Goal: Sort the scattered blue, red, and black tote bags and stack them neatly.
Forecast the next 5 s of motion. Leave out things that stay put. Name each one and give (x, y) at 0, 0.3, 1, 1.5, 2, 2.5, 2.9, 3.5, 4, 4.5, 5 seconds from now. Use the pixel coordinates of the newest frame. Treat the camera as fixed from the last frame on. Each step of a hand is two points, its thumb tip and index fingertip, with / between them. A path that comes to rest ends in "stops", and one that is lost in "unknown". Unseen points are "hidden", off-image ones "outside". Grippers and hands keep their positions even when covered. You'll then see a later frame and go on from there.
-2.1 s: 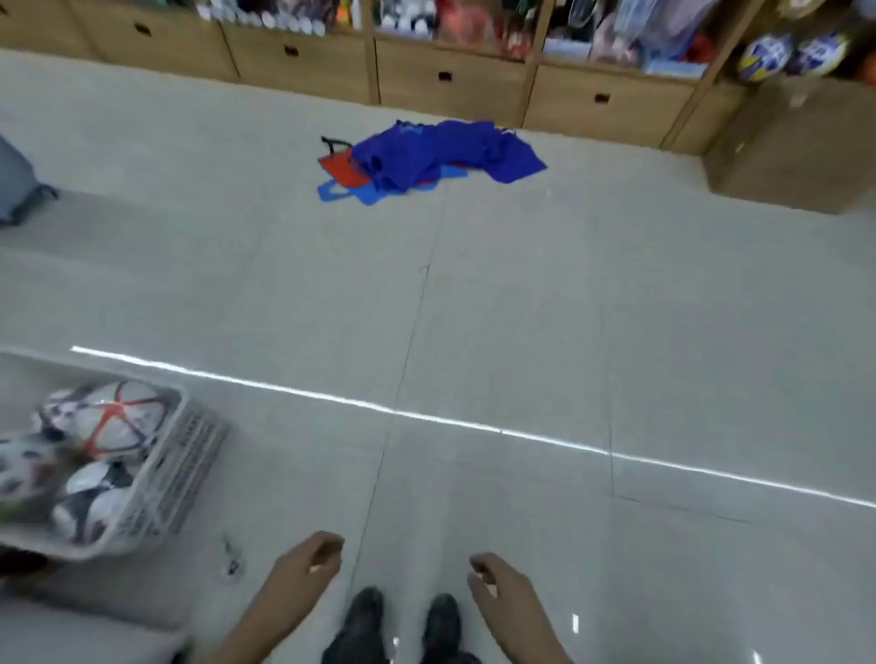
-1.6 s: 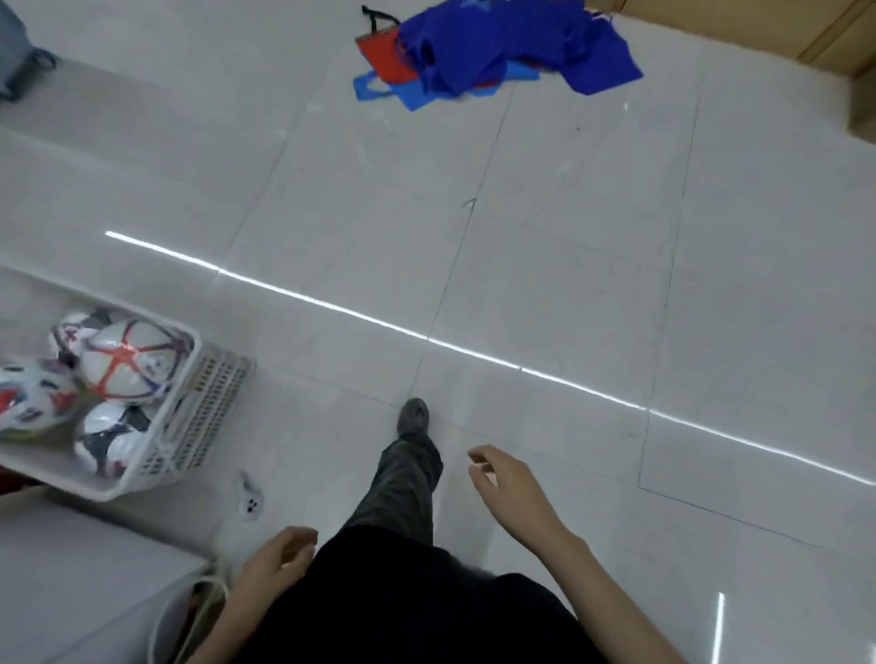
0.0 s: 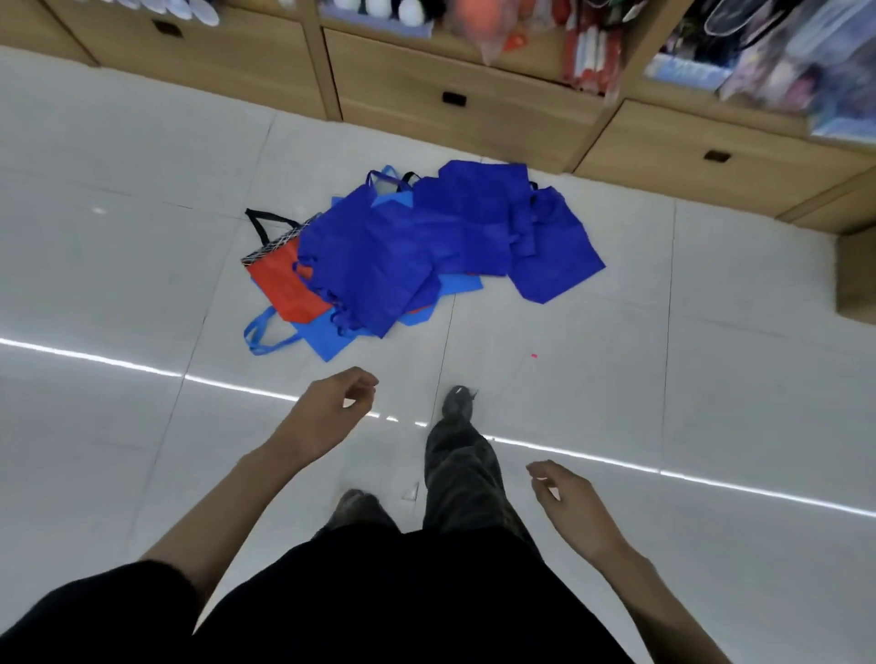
dark blue tote bag: (461, 226) (461, 226) (461, 226) (461, 226) (459, 212) (445, 178) (458, 175) (439, 233) (441, 307) (480, 312) (568, 314)
left hand: (367, 395)/(376, 387) (363, 368)/(374, 356) (430, 223)/(430, 227) (457, 283)/(454, 252) (455, 258)/(446, 229) (437, 201)/(415, 193) (435, 169)/(398, 156) (393, 236)/(352, 231) (428, 326)/(411, 302) (470, 328)/(451, 320) (530, 310)/(521, 291)
right hand: (535, 483)/(522, 471) (479, 271)/(469, 270) (489, 232)/(484, 233) (494, 247)/(499, 239) (491, 217)/(493, 215) (475, 177)/(475, 176) (462, 163)/(462, 162) (452, 196)/(451, 196) (460, 275)/(461, 259) (513, 288)/(518, 271) (593, 300)/(604, 284)

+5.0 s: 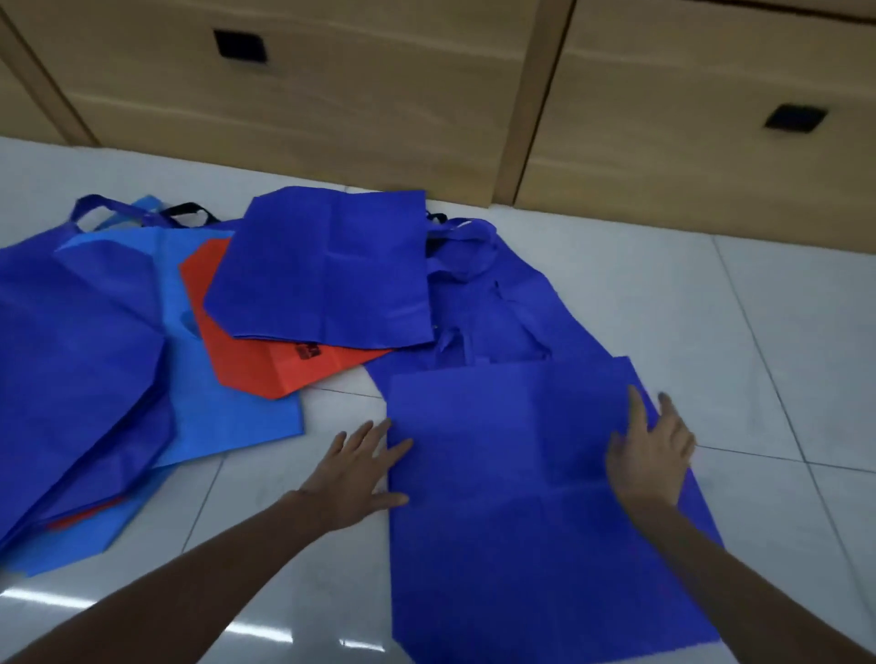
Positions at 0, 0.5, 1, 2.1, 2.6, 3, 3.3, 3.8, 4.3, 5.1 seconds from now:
dark blue tote bag: (541, 507) (665, 459) (615, 441) (615, 441) (615, 441) (615, 441) (615, 441) (615, 441) (615, 441) hidden
dark blue tote bag: (500, 322) (500, 322) (469, 343) (608, 481) (683, 502) (738, 509) (749, 499) stops
dark blue tote bag: (326, 267) (326, 267) (326, 267) (326, 267) (326, 267) (326, 267) (326, 267) (326, 270) (391, 425) (746, 518)
left hand: (420, 495)/(411, 433) (439, 429)/(431, 392) (427, 454)/(419, 447) (497, 493)/(491, 432) (573, 479)/(574, 430) (516, 467)/(528, 425) (407, 428)/(418, 382) (317, 360)/(328, 338) (431, 459)/(427, 430) (576, 460)/(567, 457)
right hand: (612, 445)/(629, 397) (615, 452)/(618, 422) (666, 468)/(678, 438) (777, 493)/(815, 469) (669, 504)/(696, 479) (591, 486)/(625, 452) (604, 475)/(620, 441) (454, 420)/(455, 401) (542, 419)/(531, 398) outside

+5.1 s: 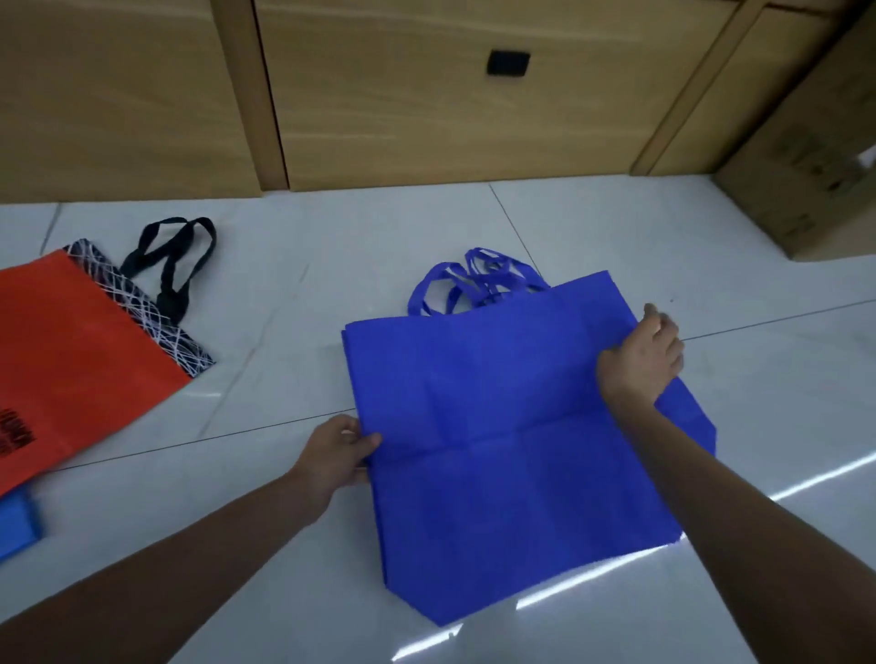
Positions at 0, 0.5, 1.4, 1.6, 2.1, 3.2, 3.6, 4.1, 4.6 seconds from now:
dark blue tote bag: (513, 438) (584, 416) (450, 402) stops
red tote bag with black handles: (68, 363) (68, 363) (117, 449) (194, 449) (270, 435) stops
light blue tote bag: (16, 523) (16, 523) (16, 523) (16, 523) outside (147, 504) outside outside outside
left hand: (381, 438)/(369, 439) (254, 452)/(249, 433) (193, 513)/(213, 491) (63, 579)/(79, 532) outside outside outside outside outside
right hand: (623, 357)/(647, 314) (436, 434)/(463, 393) (236, 441)/(242, 402) (193, 511)/(206, 475) (229, 484)/(260, 464) (306, 368)/(308, 356) (174, 362)/(175, 345) (56, 492)/(53, 426) (22, 535)/(17, 454)

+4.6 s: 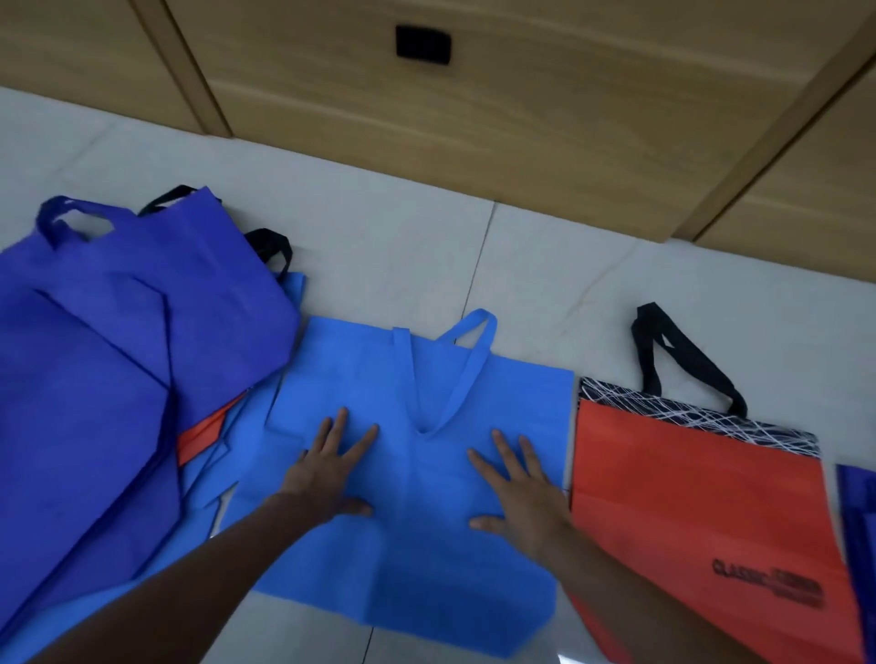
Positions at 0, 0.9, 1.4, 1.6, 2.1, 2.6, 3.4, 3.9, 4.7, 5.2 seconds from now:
dark blue tote bag: (68, 431) outside (268, 426) (381, 460) outside outside outside stops
dark blue tote bag: (123, 322) (123, 322) (123, 322) (123, 322) hidden hidden hidden outside outside (200, 386)
dark blue tote bag: (212, 301) (212, 301) (212, 301) (212, 301) (212, 301) (212, 301) (212, 301) (212, 301) (190, 309) (451, 351)
left hand: (373, 508)/(368, 418) (168, 450)/(175, 443) (308, 589)/(344, 547) (378, 592)/(399, 528) (685, 631)/(688, 566) (663, 641)/(645, 587) (548, 527)/(561, 453) (206, 453)/(158, 387) (82, 407)/(90, 392) (285, 438)/(343, 381)
right hand: (468, 516)/(470, 442) (354, 454)/(357, 445) (414, 415)/(417, 395) (539, 431)/(556, 375) outside outside (714, 548)/(713, 521) (338, 427)/(340, 414) (278, 331)/(279, 329) (584, 405)/(574, 395)

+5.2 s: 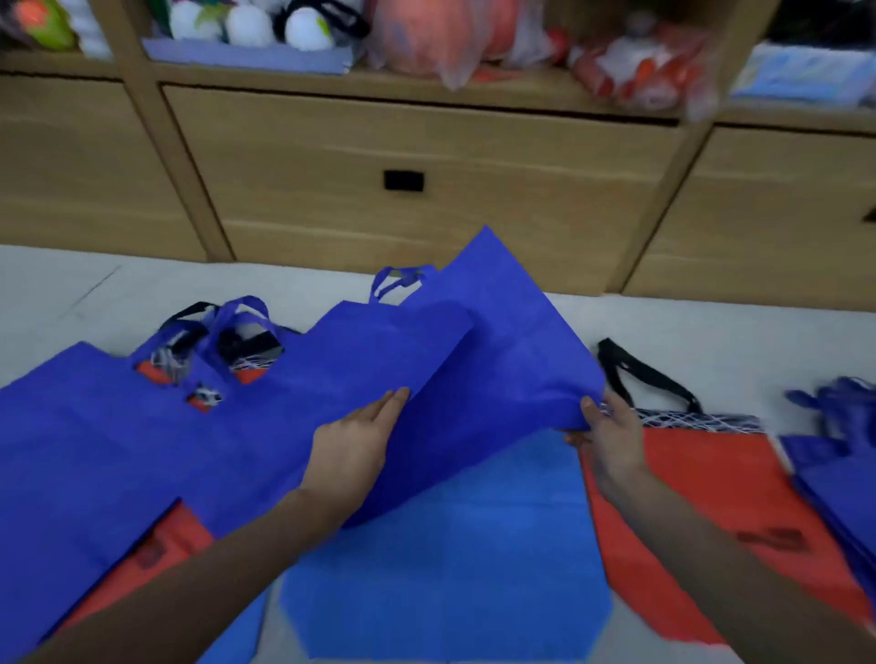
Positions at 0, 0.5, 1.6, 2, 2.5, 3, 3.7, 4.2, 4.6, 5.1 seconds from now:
dark blue tote bag: (301, 418) (740, 476) outside outside outside outside outside stops
dark blue tote bag: (486, 363) (822, 479) outside outside hidden hidden hidden hidden hidden hidden
dark blue tote bag: (75, 472) (75, 472) (75, 472) (75, 472) (75, 472) (75, 472) (75, 472) (75, 472) (46, 492) (152, 491)
red tote bag with black handles: (151, 555) (151, 555) (151, 555) (151, 555) (151, 555) (151, 555) (151, 555) (151, 555) (151, 555) (118, 529)
left hand: (350, 475)/(394, 416) (645, 507)/(710, 486) outside (849, 581)/(812, 548) outside/(841, 581) (846, 644)/(778, 575) (492, 510)/(479, 479) (140, 542)/(107, 487) (124, 542)/(115, 564) (169, 553)/(182, 521)
right hand: (584, 401)/(575, 393) outside outside outside outside outside (548, 449)/(546, 456) (272, 489)/(278, 492) (183, 496)/(193, 503) (280, 424)/(280, 425)

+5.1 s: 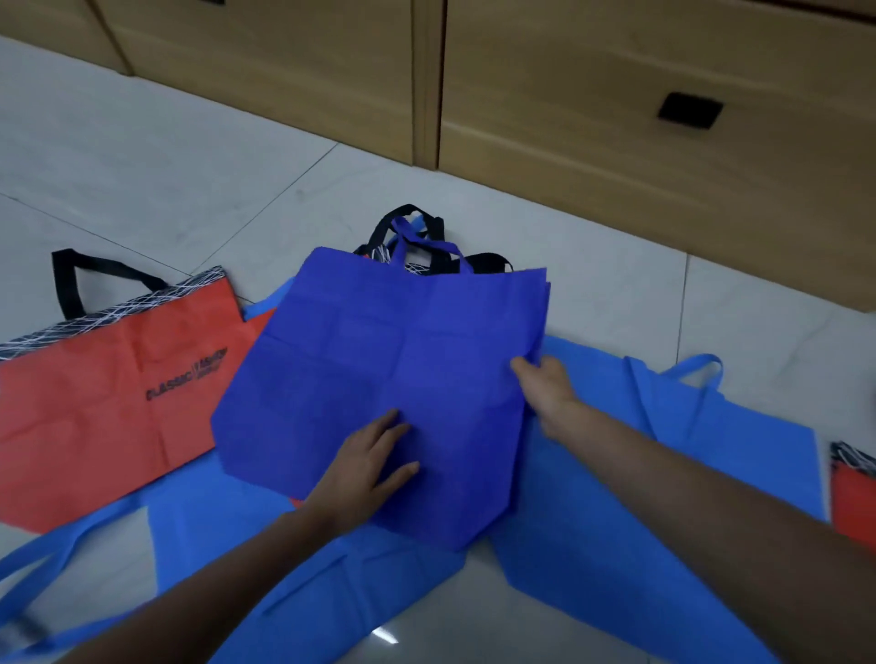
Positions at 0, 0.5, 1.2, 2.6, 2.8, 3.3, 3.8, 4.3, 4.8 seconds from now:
dark blue tote bag: (390, 390) (668, 494) (810, 550) (810, 550) (810, 550) (810, 550) (810, 550) (810, 550) outside
red tote bag with black handles: (386, 398) (356, 387) (491, 501) outside outside outside outside outside outside
red tote bag with black handles: (116, 404) (116, 404) (116, 404) (766, 566) (815, 560) outside outside outside outside
left hand: (417, 458)/(404, 424) (461, 475)/(415, 408) (584, 501)/(587, 484) (837, 608)/(806, 537) (684, 467)/(628, 429) (838, 513)/(824, 511) outside/(835, 504) (728, 542)/(691, 459) (699, 543)/(685, 465)
right hand: (510, 363)/(502, 362) (797, 473)/(808, 463) (571, 459)/(560, 446) (823, 547)/(826, 515) outside outside outside (811, 544)/(834, 547) (806, 545)/(802, 518)

